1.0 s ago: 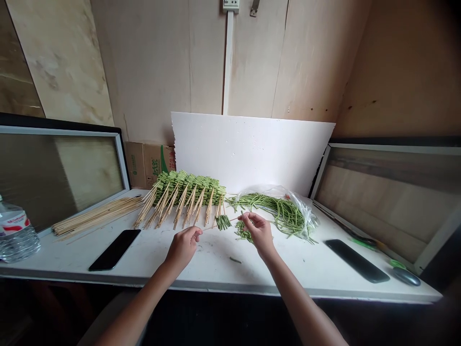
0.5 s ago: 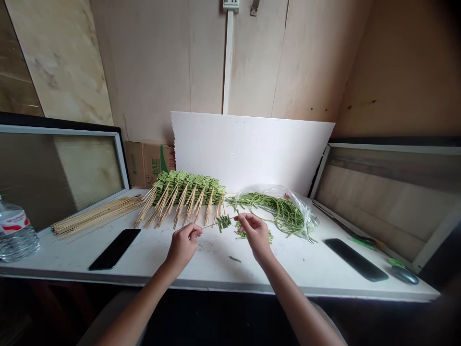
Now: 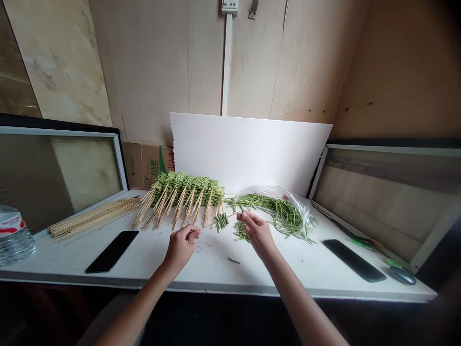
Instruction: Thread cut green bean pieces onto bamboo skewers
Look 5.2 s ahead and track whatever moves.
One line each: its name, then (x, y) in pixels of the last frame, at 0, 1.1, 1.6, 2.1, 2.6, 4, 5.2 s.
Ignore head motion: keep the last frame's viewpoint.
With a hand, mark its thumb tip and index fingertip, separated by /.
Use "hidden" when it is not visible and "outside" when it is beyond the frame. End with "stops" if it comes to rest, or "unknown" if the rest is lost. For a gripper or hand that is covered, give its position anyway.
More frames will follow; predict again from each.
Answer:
short green bean piece: (241, 212) (242, 214) (238, 216) (230, 219) (230, 221) hidden hidden
right hand: (244, 214)/(241, 213) (244, 214)/(240, 215) (240, 217)/(237, 218) (235, 220)/(232, 221) (233, 221)/(230, 225) (247, 215)/(242, 217) (244, 219)/(239, 221)

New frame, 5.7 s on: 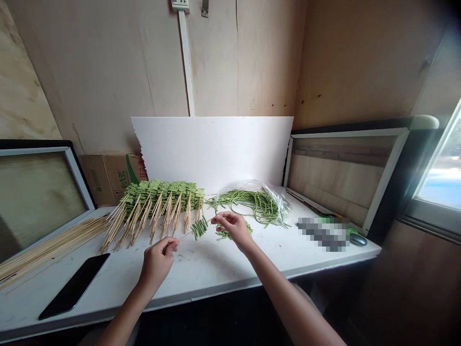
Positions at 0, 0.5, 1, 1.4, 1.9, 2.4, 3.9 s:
bamboo skewer with green bean pieces: (198, 229) (200, 225) (200, 226) (201, 227) (200, 227) (200, 229) (191, 237)
left hand: (173, 244)/(177, 245) (176, 242)/(179, 243) (178, 243)/(181, 244) (179, 243)/(182, 245) (178, 243)/(181, 245) (176, 243)/(181, 246) (169, 246)/(170, 251)
right hand: (218, 217)/(216, 217) (220, 215)/(219, 215) (225, 210)/(222, 211) (225, 209)/(221, 212) (222, 213)/(220, 213) (220, 214)/(217, 216) (252, 202)/(250, 200)

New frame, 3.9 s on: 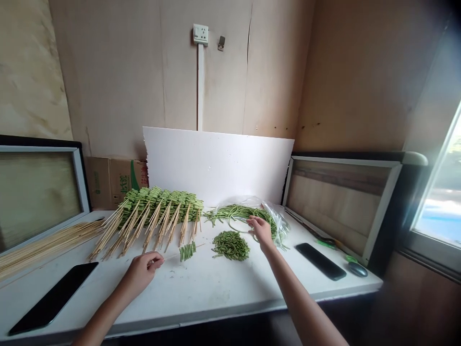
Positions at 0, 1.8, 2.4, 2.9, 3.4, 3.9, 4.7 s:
bamboo skewer with green bean pieces: (186, 252) (178, 263) (148, 267) stops
long green bean: (241, 231) hidden (188, 203) (149, 227) (165, 252) (130, 282) (139, 280)
left hand: (162, 259)/(162, 266) (157, 262)/(153, 268) (148, 247)/(147, 250) (142, 232)/(157, 231) (154, 250)/(159, 252) (188, 264)/(194, 261) (187, 263)/(188, 275)

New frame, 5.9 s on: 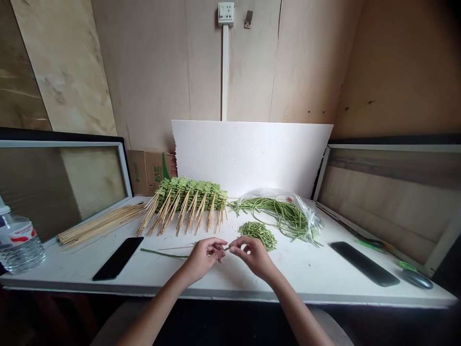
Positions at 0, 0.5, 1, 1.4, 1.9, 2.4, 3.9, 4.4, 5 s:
left hand: (227, 249)/(228, 244) (229, 250)/(230, 255) (224, 246)/(225, 253) (222, 243)/(227, 245) (226, 249)/(226, 242) (228, 252)/(229, 253) (227, 254)/(233, 250) (229, 251)/(229, 251) (229, 250)/(230, 257)
right hand: (231, 248)/(230, 250) (232, 251)/(230, 252) (230, 246)/(231, 251) (244, 253)/(245, 255) (239, 241)/(236, 241) (230, 252)/(231, 252) (246, 236)/(242, 250) (230, 251)/(230, 252) (228, 249)/(231, 253)

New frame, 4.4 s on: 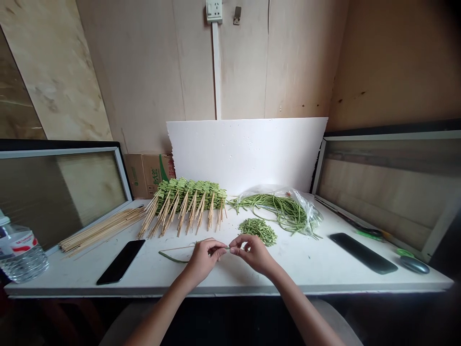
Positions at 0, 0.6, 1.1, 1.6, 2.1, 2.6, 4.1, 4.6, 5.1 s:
left hand: (228, 248)/(229, 248) (228, 247)/(230, 254) (225, 245)/(226, 255) (223, 249)/(228, 249) (227, 251)/(230, 238) (227, 250)/(228, 252) (221, 249)/(227, 250) (226, 254)/(228, 246) (225, 249)/(226, 255)
right hand: (229, 248)/(230, 249) (227, 246)/(230, 250) (229, 245)/(231, 248) (248, 233)/(250, 250) (228, 251)/(227, 252) (227, 251)/(227, 251) (246, 234)/(247, 250) (228, 254)/(229, 256) (227, 251)/(227, 253)

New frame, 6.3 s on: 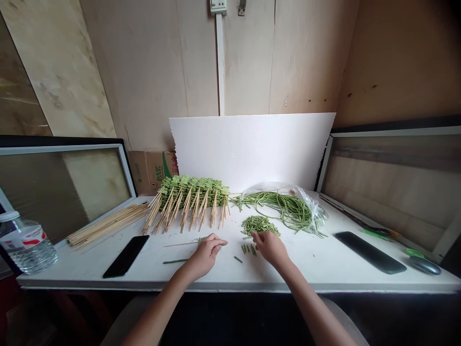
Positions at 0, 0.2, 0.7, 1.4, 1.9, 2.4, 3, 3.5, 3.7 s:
long green bean: (181, 260) (186, 259) (185, 264) (190, 261) (180, 259) (184, 261) (229, 245) (231, 253) (232, 254)
left hand: (222, 244)/(229, 244) (227, 248)/(233, 239) (226, 242)/(228, 242) (223, 247)/(229, 256) (218, 236)/(222, 241) (224, 242)/(231, 241) (229, 243)/(230, 244) (226, 250)/(231, 262) (228, 252)/(234, 263)
right hand: (251, 230)/(255, 247) (235, 241)/(237, 252) (233, 244)/(233, 243) (231, 249)/(229, 252) (250, 237)/(253, 242) (248, 231)/(251, 245) (233, 243)/(233, 244) (231, 251)/(232, 252) (233, 253)/(234, 254)

